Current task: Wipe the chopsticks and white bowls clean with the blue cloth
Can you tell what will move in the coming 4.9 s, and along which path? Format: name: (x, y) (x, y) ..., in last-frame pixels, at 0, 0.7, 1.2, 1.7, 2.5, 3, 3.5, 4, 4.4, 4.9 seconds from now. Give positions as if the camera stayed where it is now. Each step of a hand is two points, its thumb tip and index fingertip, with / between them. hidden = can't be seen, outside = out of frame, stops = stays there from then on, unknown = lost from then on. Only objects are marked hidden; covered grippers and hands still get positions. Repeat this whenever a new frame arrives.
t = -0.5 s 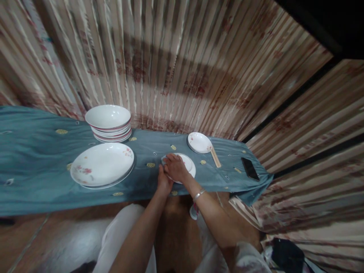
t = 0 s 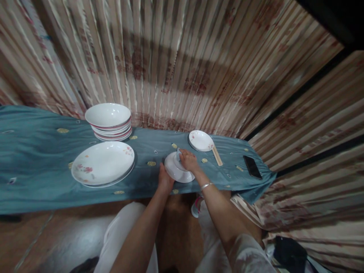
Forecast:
white floral shallow bowl: (180, 167) (181, 167) (180, 160) (192, 158) (184, 163) (182, 163) (186, 162) stops
blue cloth: (179, 156) (188, 176) (188, 169) (196, 170) (208, 173) (186, 165) (182, 153) (174, 162) (185, 175) (183, 156)
left hand: (163, 163)/(173, 157) (164, 164)/(173, 159) (171, 160)/(174, 155) (186, 162)/(178, 150) (177, 168)/(175, 167) (172, 166)/(169, 158) (181, 167)/(170, 157) (181, 170)/(170, 159) stops
right hand: (180, 155)/(180, 150) (184, 184)/(192, 171) (190, 176)/(191, 161) unknown

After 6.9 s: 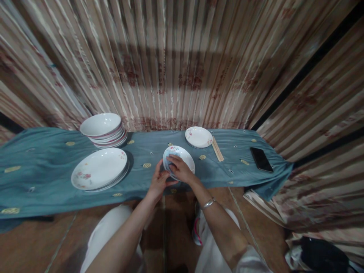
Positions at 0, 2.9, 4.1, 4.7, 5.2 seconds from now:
white floral shallow bowl: (179, 162) (199, 136) stops
blue cloth: (169, 162) (196, 151) (126, 180) (121, 182) (136, 177)
right hand: (171, 166)/(166, 159) (197, 146)/(195, 146) (124, 169)/(124, 161) (118, 171)/(120, 160) (132, 163)/(133, 154)

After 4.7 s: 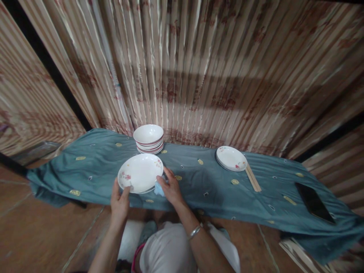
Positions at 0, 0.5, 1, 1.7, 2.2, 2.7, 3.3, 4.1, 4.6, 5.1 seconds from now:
white floral shallow bowl: (140, 172) (152, 172) (195, 173) (219, 182) (215, 184) (213, 184) (216, 185) stops
blue cloth: (159, 188) (176, 187) (200, 173) (212, 172) (196, 179) (207, 200) (209, 179) (201, 186) (215, 194) (203, 180)
left hand: (129, 184)/(119, 175) (148, 186)/(124, 175) (193, 183)/(172, 171) (214, 190)/(194, 174) (207, 191)/(190, 175) (205, 195)/(190, 176) (210, 195)/(193, 174) (209, 195)/(191, 175) (210, 193)/(193, 174) (211, 193)/(194, 174)
right hand: (158, 177)/(161, 167) (175, 173)/(174, 164) (200, 173)/(205, 161) (216, 172)/(215, 166) (199, 182)/(193, 174) (210, 199)/(203, 200) (214, 181)/(210, 174) (204, 186)/(196, 184) (216, 191)/(211, 193) (206, 186)/(199, 178)

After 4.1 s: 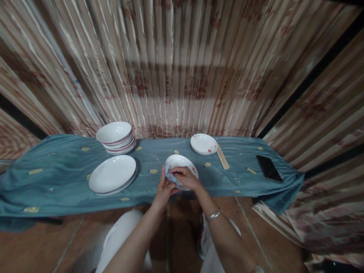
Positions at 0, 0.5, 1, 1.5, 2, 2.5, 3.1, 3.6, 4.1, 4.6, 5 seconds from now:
blue cloth: (171, 176) (187, 180) (175, 170) (183, 188) (190, 178) (183, 160) (170, 166) (180, 185) (195, 194) (188, 169) (175, 167)
right hand: (174, 175)/(167, 175) (188, 178)/(185, 180) (177, 174)/(171, 169) (186, 189)/(181, 190) (194, 178)/(191, 177) (186, 164)/(186, 155) (171, 169)/(167, 163) (178, 185)/(174, 183) (191, 190)/(189, 191) (189, 171)/(186, 166) (177, 169)/(172, 161)

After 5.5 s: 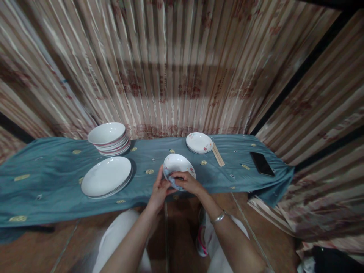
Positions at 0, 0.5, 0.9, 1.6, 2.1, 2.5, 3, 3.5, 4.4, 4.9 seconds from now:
white floral shallow bowl: (180, 171) (180, 172) (180, 172) (175, 171) (174, 171) (174, 172) (171, 174) stops
blue cloth: (173, 181) (186, 180) (178, 170) (165, 176) (180, 183) (180, 174) (164, 178) (174, 186) (183, 164) (180, 161)
left hand: (173, 179)/(162, 166) (174, 181)/(163, 165) (174, 180)/(163, 165) (169, 180)/(157, 167) (169, 180)/(158, 167) (170, 182)/(160, 166) (163, 183)/(154, 169) (161, 183)/(153, 168) (161, 182)/(152, 168) (164, 182)/(155, 167)
right hand: (173, 181)/(167, 181) (187, 180)/(185, 182) (181, 172)/(176, 165) (165, 176)/(161, 174) (181, 185)/(177, 185) (180, 174)/(176, 168) (164, 182)/(160, 182) (175, 189)/(173, 190) (184, 171)/(180, 165) (184, 165)/(180, 157)

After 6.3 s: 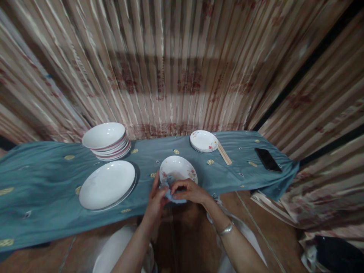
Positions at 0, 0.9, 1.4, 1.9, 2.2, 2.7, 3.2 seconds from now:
white floral shallow bowl: (179, 175) (178, 175) (175, 163) (186, 162) (196, 164) (188, 170) (177, 175)
blue cloth: (173, 196) (187, 171) hidden hidden hidden (199, 186) (207, 180)
left hand: (169, 187)/(159, 172) (173, 184)/(160, 170) (179, 187)/(173, 170) (188, 186)/(179, 169) (178, 184)/(174, 178) (178, 181)/(177, 180) (164, 178)/(162, 177)
right hand: (172, 198)/(172, 196) (192, 179)/(186, 177) (176, 176)/(174, 166) (192, 166)/(189, 163) (209, 162)/(206, 161) (204, 167)/(200, 169) (208, 171)/(207, 175)

